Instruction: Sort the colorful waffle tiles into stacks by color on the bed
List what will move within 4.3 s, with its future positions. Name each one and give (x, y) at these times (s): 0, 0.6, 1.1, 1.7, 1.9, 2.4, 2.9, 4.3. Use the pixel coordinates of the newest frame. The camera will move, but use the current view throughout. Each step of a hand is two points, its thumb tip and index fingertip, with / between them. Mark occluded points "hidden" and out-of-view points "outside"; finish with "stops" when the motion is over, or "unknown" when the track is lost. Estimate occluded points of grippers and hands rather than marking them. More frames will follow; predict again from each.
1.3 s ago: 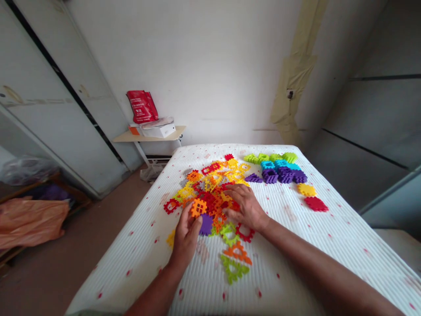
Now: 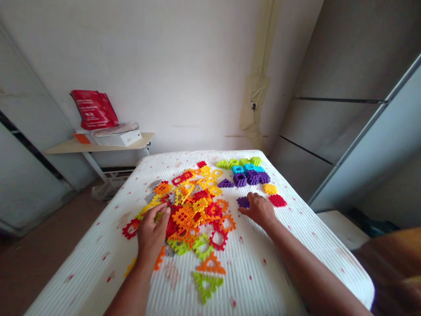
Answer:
solid purple square tile: (243, 202) (270, 173) (268, 173) (265, 174) stops
left hand: (168, 209)/(165, 205) (169, 210)/(167, 208) (169, 210)/(167, 208) (168, 210)/(166, 208) (168, 209)/(166, 208) (169, 210)/(167, 207) (155, 210)/(160, 204) (157, 208)/(162, 203)
right hand: (241, 207)/(248, 201) (268, 177)/(272, 174) (268, 176)/(271, 173) (272, 176)/(270, 172) (275, 178)/(270, 171) (273, 178)/(268, 170) (241, 182)/(235, 182) (226, 201)/(222, 204)

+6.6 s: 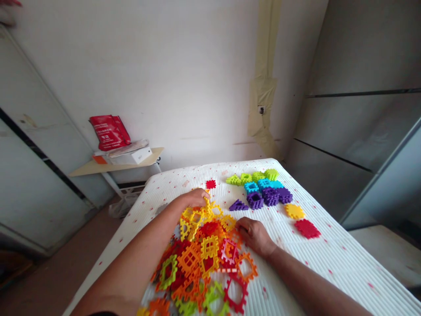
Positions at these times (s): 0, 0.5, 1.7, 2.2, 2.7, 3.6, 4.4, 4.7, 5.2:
solid yellow square tile: hidden hidden (203, 247) (208, 248) (209, 250) (297, 208) (295, 209) (292, 208) (292, 206)
right hand: (242, 229)/(237, 233) (236, 226)/(232, 221) (212, 266)/(213, 236) (209, 266)/(212, 237) (213, 263)/(212, 237) (295, 209)/(305, 209) (289, 209)/(301, 211) (283, 209)/(298, 207) (291, 210)/(296, 206)

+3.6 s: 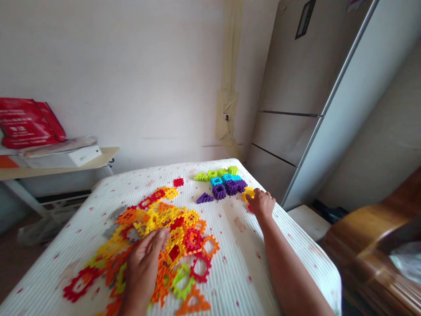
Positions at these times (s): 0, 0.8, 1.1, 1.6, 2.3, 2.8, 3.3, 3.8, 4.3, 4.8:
yellow open-center square tile: hidden hidden hidden hidden hidden hidden hidden (191, 219) (190, 217) (208, 214)
left hand: (163, 232)/(166, 229) (163, 231)/(166, 230) (164, 231)/(167, 230) (164, 232)/(167, 231) (165, 232)/(166, 231) (163, 232)/(166, 231) (150, 234)/(153, 232) (61, 255)/(62, 252) (77, 254)/(77, 250) (79, 253)/(77, 251)
right hand: (249, 195)/(255, 194) (245, 196)/(252, 197) (241, 196)/(251, 194) (246, 197)/(250, 193) (249, 199)/(252, 193) (247, 198)/(250, 193) (244, 197)/(250, 193) (214, 202)/(210, 200) (198, 215)/(196, 207) (212, 216)/(209, 214)

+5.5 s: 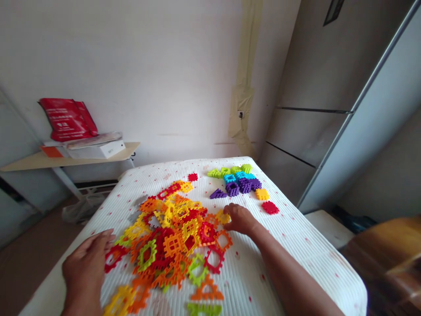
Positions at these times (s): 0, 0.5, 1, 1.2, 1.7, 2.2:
yellow open-center square tile: (224, 217) (249, 197) stops
right hand: (226, 227)/(224, 214) (251, 203)/(250, 198) (252, 203)/(250, 199) (250, 203)/(250, 201) (205, 227)/(199, 220) (199, 228)/(193, 227)

